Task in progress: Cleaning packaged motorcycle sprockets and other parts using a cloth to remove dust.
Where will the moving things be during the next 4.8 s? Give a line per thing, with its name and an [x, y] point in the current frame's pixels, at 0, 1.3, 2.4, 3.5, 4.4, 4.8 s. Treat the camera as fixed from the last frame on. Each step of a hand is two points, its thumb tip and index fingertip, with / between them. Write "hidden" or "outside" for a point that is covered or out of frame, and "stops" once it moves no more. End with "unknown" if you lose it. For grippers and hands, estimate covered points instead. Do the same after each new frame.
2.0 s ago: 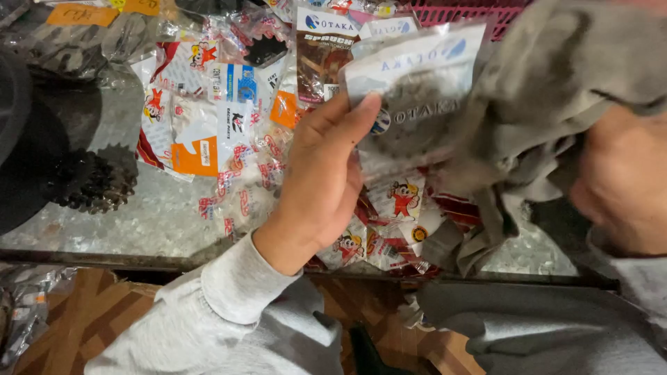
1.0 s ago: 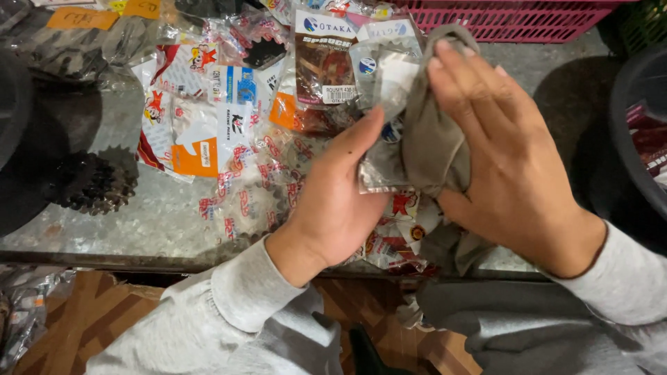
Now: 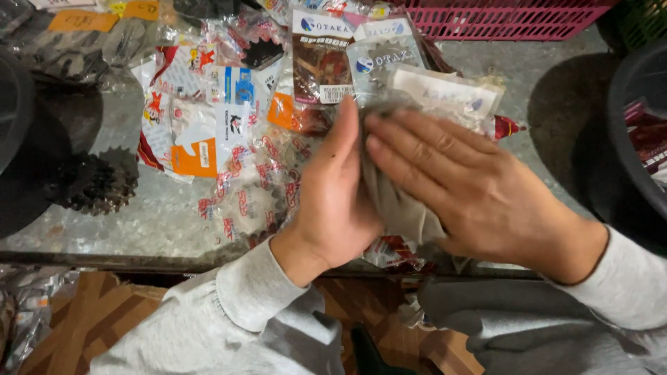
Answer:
grey-brown cleaning cloth: [401, 198] [449, 145] [427, 225] [421, 284] [411, 272] [406, 267]
Otaka sprocket packet: [432, 109] [400, 133] [393, 211] [429, 139] outside outside
left hand: [344, 106]/[406, 112] [367, 120]/[422, 95] [376, 145]/[446, 159] [390, 153]/[402, 125] outside outside
right hand: [428, 213]/[373, 138] [472, 185]/[455, 60] [450, 245]/[408, 141] [428, 318]/[372, 236] [445, 282]/[417, 234] [434, 290]/[386, 220]

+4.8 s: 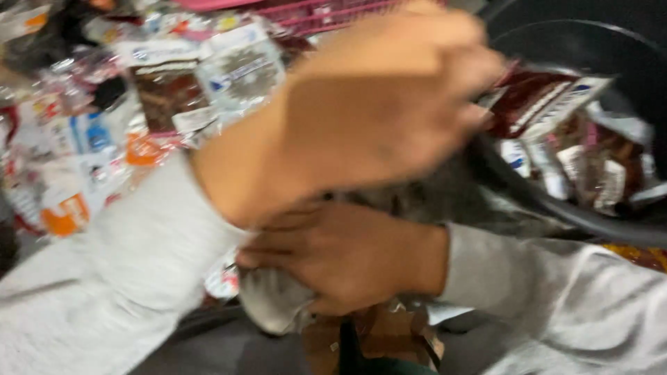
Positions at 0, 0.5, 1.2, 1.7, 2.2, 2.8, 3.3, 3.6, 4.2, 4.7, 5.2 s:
grey-brown cleaning cloth: [276, 297] [282, 286] [286, 277] [286, 274] [351, 145] [368, 136] [369, 180] [287, 239] [281, 173] [269, 200] [288, 309]
Otaka sprocket packet with tan tape: [285, 113] [285, 113] [289, 115] [287, 114] [212, 132] [308, 107] [306, 131] [261, 136] [242, 139] [182, 129] [248, 200]
left hand: [483, 115]/[480, 70] [260, 147]/[262, 120] [278, 143]/[283, 122] [276, 126]/[271, 114] [154, 101]/[168, 113] [197, 119]/[205, 102] [195, 130]/[339, 162] [216, 129]/[265, 138] [225, 131]/[297, 114] [165, 138]/[246, 120] [187, 193]/[268, 191]
right hand: [313, 310]/[244, 254] [333, 291]/[226, 257] [339, 283]/[231, 256] [338, 282]/[228, 252] [370, 106]/[376, 160] [353, 111]/[347, 75] [342, 118]/[352, 118] [287, 226]/[259, 208] [307, 209]/[260, 88] [301, 225]/[234, 142] [312, 297]/[246, 258]

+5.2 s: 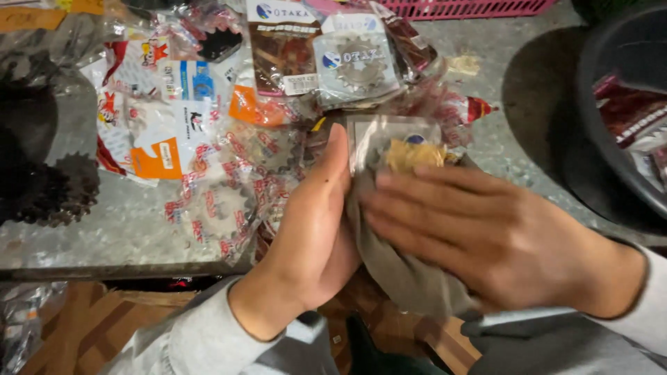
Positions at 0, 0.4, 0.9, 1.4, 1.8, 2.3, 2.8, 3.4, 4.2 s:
grey-brown cleaning cloth: [406, 269] [439, 181] [407, 238] [425, 168] [425, 177] [424, 178] [423, 186] stops
Otaka sprocket packet with tan tape: [396, 151] [389, 187] [343, 129] [332, 117] [342, 123] [346, 125] [362, 138] [393, 122] [393, 107]
left hand: [335, 134]/[409, 147] [355, 142]/[429, 124] [322, 128]/[345, 110] [331, 143]/[344, 95] [339, 151]/[351, 107] [340, 160]/[358, 109] [326, 127]/[369, 115] [370, 127]/[410, 123] [373, 130]/[405, 82]
right hand: [426, 262]/[370, 212] [473, 216]/[422, 117] [421, 228]/[375, 195] [468, 190]/[429, 145] [463, 190]/[433, 138] [468, 193]/[432, 134] [474, 215]/[426, 175] [395, 182]/[400, 171] [397, 168]/[403, 162]

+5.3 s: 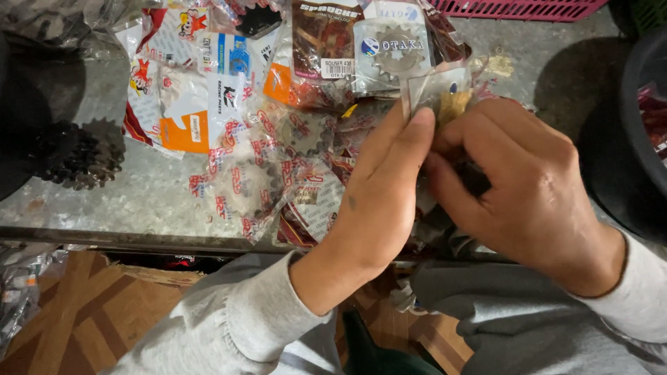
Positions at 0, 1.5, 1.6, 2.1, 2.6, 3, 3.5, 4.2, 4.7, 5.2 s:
Otaka sprocket packet with tan tape: [438, 104] [429, 102] [438, 107] [441, 108] [446, 106] [448, 105] [451, 105] [434, 107] stops
left hand: [426, 123]/[460, 97] [395, 98]/[397, 67] [407, 103]/[434, 112] [395, 95]/[422, 95] [397, 95]/[426, 83] [397, 91]/[427, 84] [397, 93]/[425, 84] [379, 93]/[408, 76] [378, 88]/[407, 72] [400, 104]/[425, 101]
right hand: [437, 155]/[444, 150] [603, 34]/[564, 37] [492, 116]/[527, 49] [523, 97]/[508, 97] [544, 87]/[523, 89] [552, 84]/[532, 93] [559, 91]/[538, 97] [513, 143]/[579, 114] [519, 143]/[570, 112] [479, 164]/[479, 107]

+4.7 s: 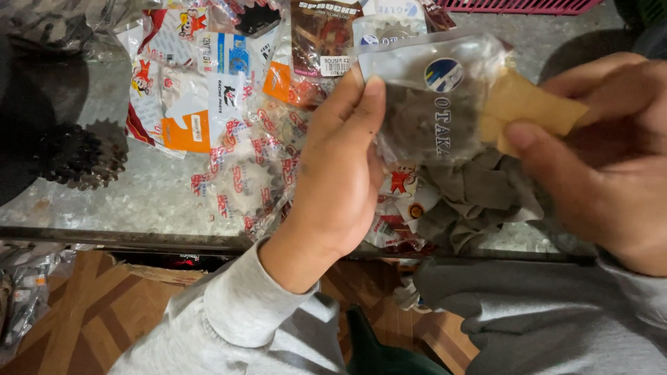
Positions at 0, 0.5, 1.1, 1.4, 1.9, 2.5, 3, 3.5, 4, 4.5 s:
grey-brown cleaning cloth: [471, 198] [471, 198] [471, 198] [471, 198] [471, 198] [471, 198] [521, 139] [445, 100] [490, 96] [470, 113]
Otaka sprocket packet with tan tape: [436, 99] [439, 102] [456, 110] [462, 114] [464, 114] [458, 108] [375, 72] [395, 109] [436, 121] [425, 123]
left hand: [377, 88]/[407, 71] [400, 104]/[425, 99] [413, 106]/[440, 118] [420, 107]/[458, 105] [416, 110]/[453, 83] [394, 91]/[444, 96] [351, 92]/[348, 100] [380, 108]/[407, 98] [408, 102]/[456, 86] [362, 89]/[446, 62]
right hand: [521, 141]/[573, 108] [481, 162]/[480, 105] [489, 127]/[484, 94] [491, 133]/[476, 92] [530, 98]/[500, 99] [590, 68]/[511, 95] [585, 71]/[582, 51] [447, 154]/[440, 106] [490, 100]/[499, 45] [484, 123]/[477, 80]

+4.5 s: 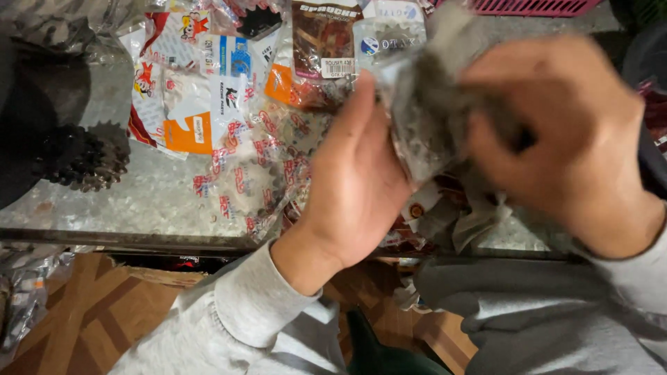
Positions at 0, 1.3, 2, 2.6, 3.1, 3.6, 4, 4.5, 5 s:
grey-brown cleaning cloth: [464, 104] [459, 115] [465, 115] [477, 108] [482, 186] [481, 185] [481, 185] [461, 174] [464, 175]
Otaka sprocket packet with tan tape: [422, 117] [419, 148] [442, 115] [440, 139] [401, 27] [600, 103] outside stops
Otaka sprocket packet: [389, 40] [389, 40] [389, 40] [389, 40] [389, 40] [389, 40] [389, 40] [425, 43] [457, 40]
left hand: [358, 82]/[442, 56] [432, 127]/[439, 102] [408, 93]/[459, 84] [445, 148]/[468, 123] [385, 57]/[389, 18] unknown
right hand: [481, 117]/[473, 74] [440, 167]/[469, 105] [487, 118]/[470, 78] [481, 122]/[468, 77] [455, 172]/[441, 144] [430, 165]/[422, 155] [451, 174]/[442, 143] [445, 175]/[431, 148] [450, 171]/[439, 141]

